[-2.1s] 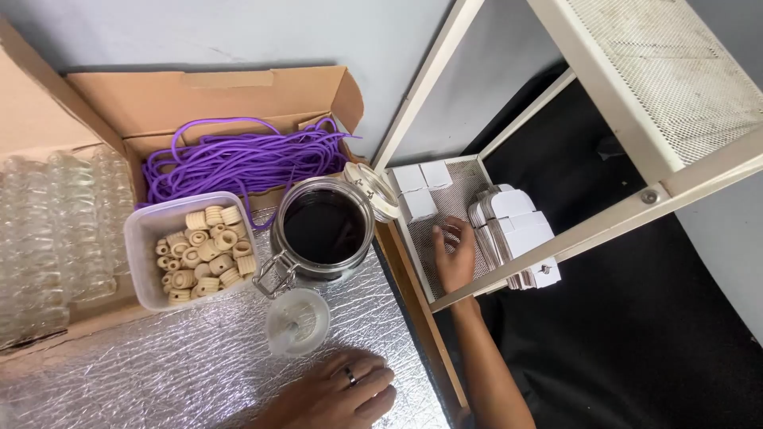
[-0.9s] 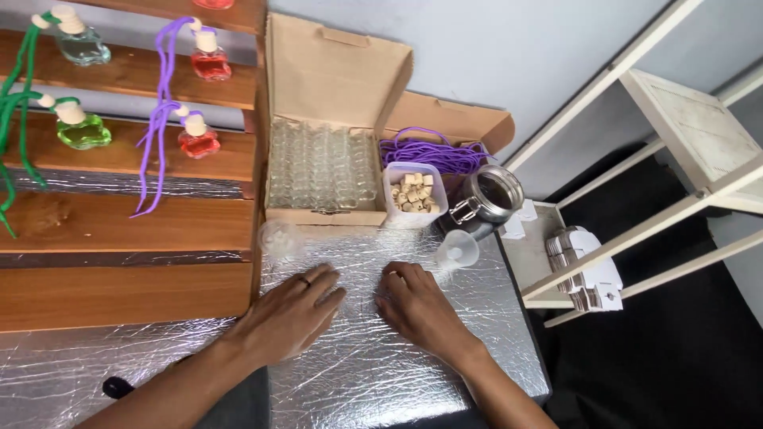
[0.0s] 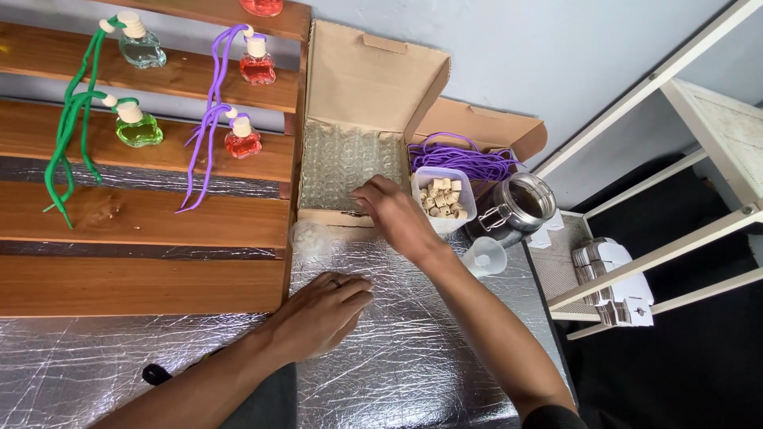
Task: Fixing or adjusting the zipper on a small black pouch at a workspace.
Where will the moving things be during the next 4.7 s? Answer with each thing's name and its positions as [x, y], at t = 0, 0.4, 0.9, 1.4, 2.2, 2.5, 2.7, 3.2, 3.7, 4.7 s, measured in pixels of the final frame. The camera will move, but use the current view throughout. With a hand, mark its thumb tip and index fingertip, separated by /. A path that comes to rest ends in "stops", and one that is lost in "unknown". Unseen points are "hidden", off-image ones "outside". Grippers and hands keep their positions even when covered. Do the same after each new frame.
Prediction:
small clear glass bottle: hidden [380, 229] [367, 287] [373, 286] [384, 279] [381, 280] [382, 280] [402, 266] [398, 264] [383, 271]
black and yellow pouch-like folded cloth: [241, 396] [241, 396] [241, 396] [241, 396] [241, 396] [235, 414] [283, 403] [374, 313] [382, 297] [392, 278]
left hand: [360, 314]/[374, 301] [353, 289]/[363, 267] [360, 299]/[370, 278] [361, 289]/[359, 265] [309, 361]/[306, 366] [271, 427]/[285, 387] outside/[332, 374] [403, 342]/[410, 306] [366, 298]/[384, 292] [372, 264]/[367, 243]
right hand: [360, 203]/[353, 196] [389, 226]/[377, 221] [379, 294]/[368, 286] [378, 309]/[371, 269] [382, 298]/[382, 260] [380, 299]/[379, 261] [381, 297]/[380, 259] [396, 281]/[401, 244] [392, 279]/[399, 242] [385, 294]/[386, 251]

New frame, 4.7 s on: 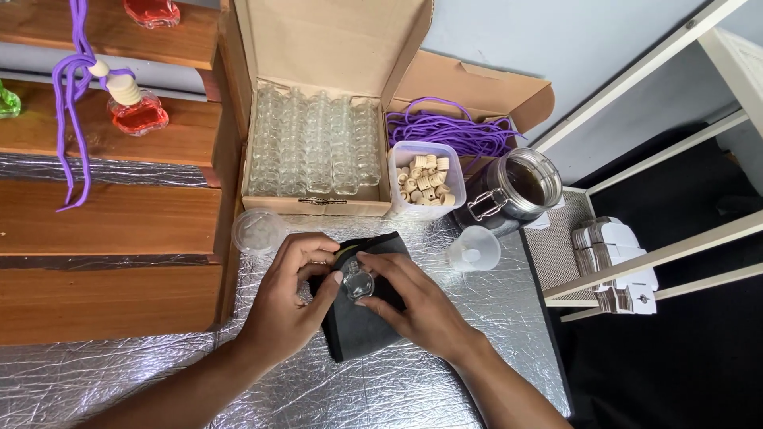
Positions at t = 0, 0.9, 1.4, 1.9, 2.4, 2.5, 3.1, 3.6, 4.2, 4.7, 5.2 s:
small clear glass bottle: [356, 281] [373, 267] [366, 275] [367, 278] [370, 278] [370, 276] [368, 272] [368, 285] [359, 289] stops
left hand: [339, 276]/[334, 246] [356, 298]/[366, 283] [356, 293]/[369, 281] [357, 304]/[363, 294] [360, 307]/[361, 301] [359, 305]/[358, 302] [353, 294]/[362, 290] [350, 295]/[363, 287] [346, 291]/[360, 283] stops
right hand: [359, 310]/[358, 257] [382, 276]/[382, 252] [383, 277]/[370, 263] [384, 281]/[368, 263] [375, 288]/[378, 265] [374, 288]/[379, 263] [388, 279]/[377, 248] [376, 291]/[369, 261] [375, 291]/[359, 264] [370, 301]/[354, 273] [368, 296]/[356, 268]

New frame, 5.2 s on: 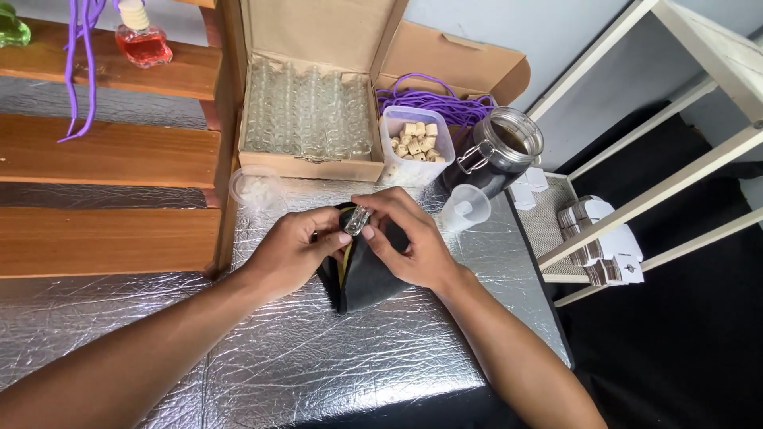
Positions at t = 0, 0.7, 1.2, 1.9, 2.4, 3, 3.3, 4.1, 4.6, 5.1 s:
black and yellow pouch-like folded cloth: [364, 257] [366, 250] [364, 252] [366, 246] stops
left hand: [342, 239]/[356, 233] [348, 229]/[364, 226] [352, 235]/[359, 225] [355, 231]/[357, 235] [357, 228]/[362, 233] [360, 242]/[367, 238] [362, 238]/[374, 240] [362, 237]/[367, 242] [361, 233]/[369, 239] [361, 236]/[362, 246]
right hand: [367, 225]/[355, 197] [375, 219]/[370, 193] [362, 218]/[357, 189] [374, 222]/[370, 196] [376, 223]/[373, 194] [373, 230]/[375, 203] [375, 227]/[373, 191] [375, 222]/[379, 209] [376, 215]/[369, 194] [375, 220]/[369, 200]

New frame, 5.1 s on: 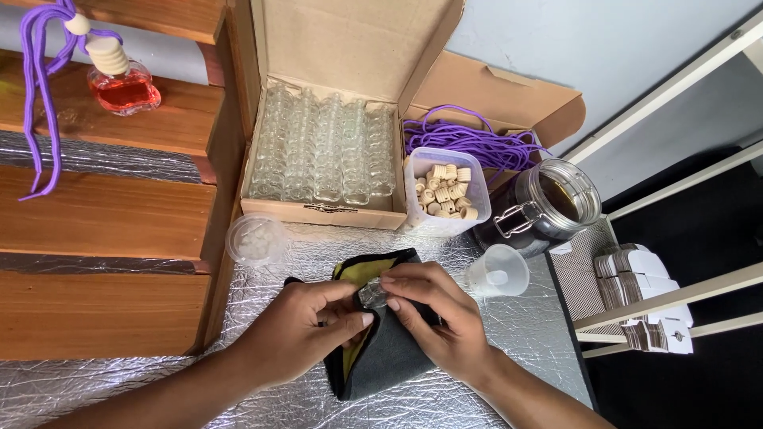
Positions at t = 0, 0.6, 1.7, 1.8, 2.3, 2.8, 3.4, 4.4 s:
left hand: [372, 320]/[373, 327] [370, 324]/[376, 327] [372, 322]/[384, 318] [367, 321]/[378, 323] [365, 316]/[379, 305] [370, 324]/[376, 327] [370, 318]/[376, 318] [360, 307]/[376, 308]
right hand: [390, 305]/[385, 284] [394, 308]/[383, 284] [391, 312]/[398, 291] [389, 314]/[405, 302] [392, 299]/[392, 290] [391, 312]/[394, 285] [388, 323]/[393, 302] [394, 309]/[389, 277]

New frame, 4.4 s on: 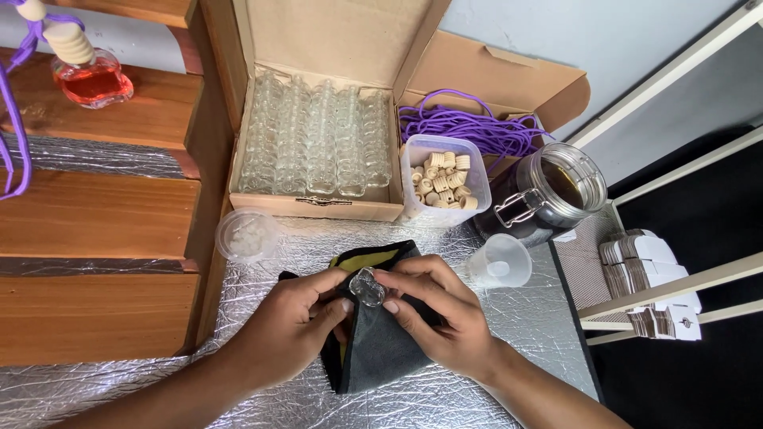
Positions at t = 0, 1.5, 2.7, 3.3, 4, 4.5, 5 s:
small clear glass bottle: [367, 287] [376, 289] [392, 298] [381, 290] [371, 292] [373, 295] [374, 301]
left hand: [356, 303]/[373, 304] [351, 293]/[358, 288] [334, 308]/[337, 302] [356, 303]/[355, 315] [356, 294]/[367, 291] [360, 309]/[361, 306] [352, 293]/[366, 296]
right hand: [390, 305]/[384, 272] [381, 309]/[380, 263] [392, 301]/[398, 293] [394, 294]/[379, 276] [388, 302]/[378, 283] [385, 313]/[381, 287] [381, 316]/[380, 297]

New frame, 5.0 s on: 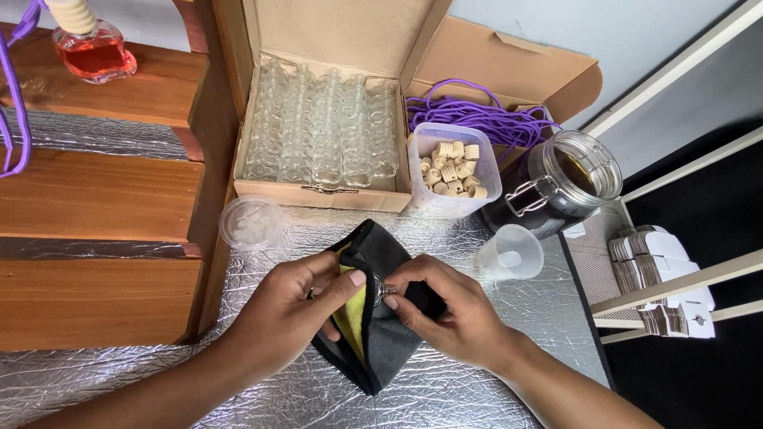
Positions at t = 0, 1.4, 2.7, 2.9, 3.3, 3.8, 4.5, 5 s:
small clear glass bottle: [383, 290] [385, 297] [384, 304] [384, 305] [385, 305] [386, 296] [387, 296] [386, 290]
left hand: [360, 282]/[373, 286] [368, 292]/[385, 275] [374, 302]/[386, 274] [374, 301]/[387, 270] [375, 311]/[384, 291] [378, 314]/[375, 305] [370, 299]/[379, 288] [375, 319]/[375, 298]
right hand: [389, 305]/[389, 286] [388, 315]/[387, 290] [386, 321]/[391, 300] [385, 322]/[388, 301] [384, 320]/[388, 299] [386, 314]/[390, 293] [387, 311]/[388, 291] [392, 306]/[392, 286]

